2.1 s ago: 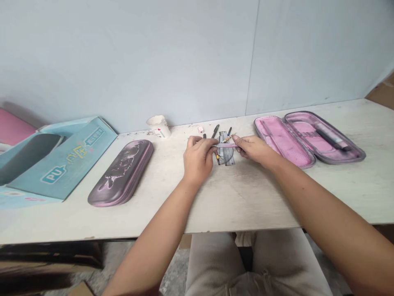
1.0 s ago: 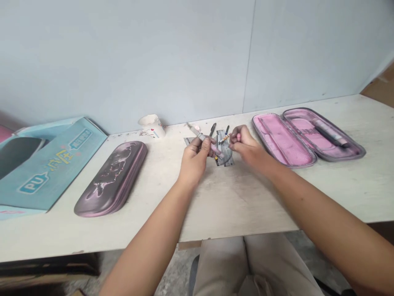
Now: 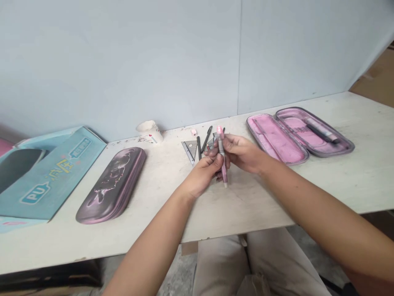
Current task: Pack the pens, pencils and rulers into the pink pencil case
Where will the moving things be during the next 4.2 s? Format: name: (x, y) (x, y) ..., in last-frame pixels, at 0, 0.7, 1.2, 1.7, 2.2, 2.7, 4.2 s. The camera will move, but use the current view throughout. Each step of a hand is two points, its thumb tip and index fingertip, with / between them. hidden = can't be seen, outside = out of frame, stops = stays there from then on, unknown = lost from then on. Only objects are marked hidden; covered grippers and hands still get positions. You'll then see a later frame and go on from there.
pink and grey pen: (222, 156) (324, 102) (303, 129) (302, 137) stops
white patterned pencil: (224, 139) (224, 139) (224, 139) (224, 139) (214, 135) (239, 144) hidden
left hand: (223, 153)/(225, 169) (310, 126)/(304, 120) (295, 135)/(290, 131) (208, 148)/(209, 145) (205, 149)/(208, 147) (234, 145)/(235, 141) (203, 145)/(206, 142)
right hand: (222, 139)/(217, 144) (320, 102)/(315, 106) (301, 128)/(306, 124) (232, 134)/(235, 132) (216, 132)/(221, 131) (243, 147)/(239, 145) (226, 144)/(223, 143)

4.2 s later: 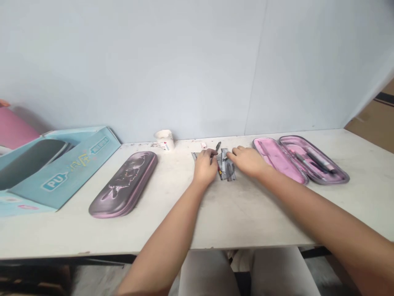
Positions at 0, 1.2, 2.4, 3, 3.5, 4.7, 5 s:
white patterned pencil: hidden (249, 150) (243, 165) (239, 165) (238, 165) (244, 160) (245, 160)
small pink and white pencil sharpener: (204, 146) (202, 143) (234, 164) (232, 163) (233, 164) (227, 157) (229, 159)
left hand: (214, 157)/(217, 155) (204, 140)/(199, 142) (237, 169)/(242, 165) (236, 168)/(237, 165) (237, 168)/(237, 166) (231, 159)/(229, 158) (233, 160)/(232, 159)
right hand: (235, 159)/(232, 158) (259, 151)/(254, 152) (245, 166)/(250, 176) (240, 166)/(244, 175) (240, 169)/(244, 176) (244, 163)/(241, 157) (247, 164)/(239, 150)

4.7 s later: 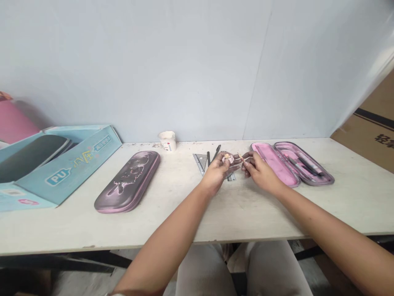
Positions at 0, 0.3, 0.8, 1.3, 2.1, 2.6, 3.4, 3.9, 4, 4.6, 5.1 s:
white patterned pencil: (244, 160) (244, 161) (271, 161) (313, 159) hidden hidden hidden hidden hidden hidden hidden
small pink and white pencil sharpener: (228, 158) (231, 159) (265, 155) (312, 151) (288, 149) (175, 145) (164, 136) (163, 142) (163, 143) (198, 134) (228, 126)
left hand: (234, 158)/(231, 158) (236, 159)/(234, 159) (273, 158)/(267, 156) (323, 155)/(317, 147) (297, 151)/(285, 148) (182, 144)/(178, 145) (165, 141)/(166, 139) (164, 145)/(166, 142) (165, 146)/(167, 143) (166, 139)/(167, 137) (229, 131)/(229, 126)
right hand: (244, 163)/(241, 159) (247, 165)/(239, 152) (276, 161)/(267, 147) (324, 160)/(316, 144) (305, 150)/(297, 152) (203, 143)/(201, 146) (179, 150)/(179, 152) (171, 143)/(173, 140) (169, 143)/(171, 141) (179, 140)/(179, 138) (231, 132)/(230, 129)

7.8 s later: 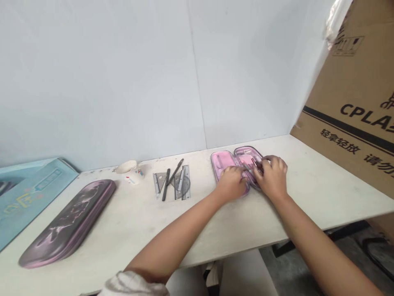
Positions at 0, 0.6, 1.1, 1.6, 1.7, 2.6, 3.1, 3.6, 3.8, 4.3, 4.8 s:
short red pen with yellow end: (258, 168) (258, 171) (263, 181) stops
black gel pen with grip: (175, 172) (175, 172) (175, 172) (174, 182) (173, 189) (196, 175) (188, 184) (190, 182) (191, 178) (193, 186) (221, 163)
left hand: (246, 179)/(247, 170) (223, 184)/(226, 176) (153, 192)/(158, 186) (153, 195)/(160, 182) (161, 196)/(168, 188) (186, 187)/(183, 193) (191, 189)/(193, 191) (189, 189)/(191, 188) (183, 186)/(185, 184) (181, 190)/(187, 187) (206, 182)/(206, 165)
right hand: (254, 167)/(257, 166) (262, 172)/(266, 171) (175, 178)/(181, 174) (176, 183)/(179, 181) (180, 188)/(181, 186) (203, 176)/(203, 175) (193, 188)/(194, 186) (197, 186)/(196, 185) (201, 181)/(199, 179) (201, 183)/(197, 184) (228, 170)/(225, 165)

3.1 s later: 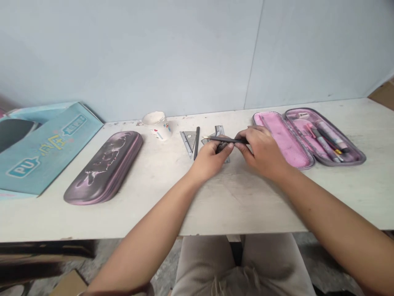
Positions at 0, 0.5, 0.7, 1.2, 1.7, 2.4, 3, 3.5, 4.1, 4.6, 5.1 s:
black gel pen with grip: (229, 141) (229, 140) (230, 135) (231, 145) (274, 119) (314, 143) stops
straight black pen: (196, 143) (196, 143) (196, 143) (196, 143) (196, 143) (208, 132) (220, 120) (323, 128) (320, 142) stops
left hand: (234, 146)/(233, 150) (231, 147)/(228, 148) (222, 143)/(221, 142) (216, 148)/(221, 146) (253, 140)/(257, 118) (209, 147)/(205, 138) (217, 138)/(222, 146) (317, 149)/(309, 138) (253, 139)/(255, 133) (168, 134)/(175, 133) (181, 143)/(184, 139)
right hand: (236, 145)/(235, 144) (239, 144)/(236, 144) (246, 139)/(240, 138) (246, 141)/(238, 143) (287, 128)/(278, 122) (252, 139)/(246, 134) (220, 130)/(219, 136) (329, 131)/(328, 133) (276, 137)/(275, 139) (187, 145)/(189, 142) (189, 152)/(190, 153)

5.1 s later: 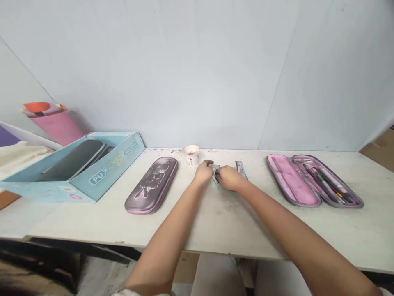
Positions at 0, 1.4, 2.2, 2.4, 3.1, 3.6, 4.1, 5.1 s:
clear grey set square: (215, 172) (288, 172) (287, 174) (287, 174) (287, 174) (287, 174) (287, 174) hidden
clear straight ruler: (241, 170) (241, 170) (241, 170) (241, 170) (246, 172) (297, 176) (295, 177) hidden
clear grey protractor: (243, 175) (243, 175) (243, 175) (243, 175) (243, 175) (243, 175) (215, 177) (270, 179)
left hand: (213, 169)/(215, 166) (284, 174)/(276, 164) (219, 177)/(218, 167) (226, 180)/(226, 173) (247, 177)/(246, 168) (298, 183)/(291, 171) (231, 183)/(223, 171) (286, 192)/(278, 166)
right hand: (219, 177)/(218, 178) (296, 175)/(289, 170) (238, 164)/(233, 164) (237, 153)/(231, 157) (247, 161)/(241, 166) (298, 168)/(293, 168) (241, 164)/(236, 167) (272, 167)/(265, 162)

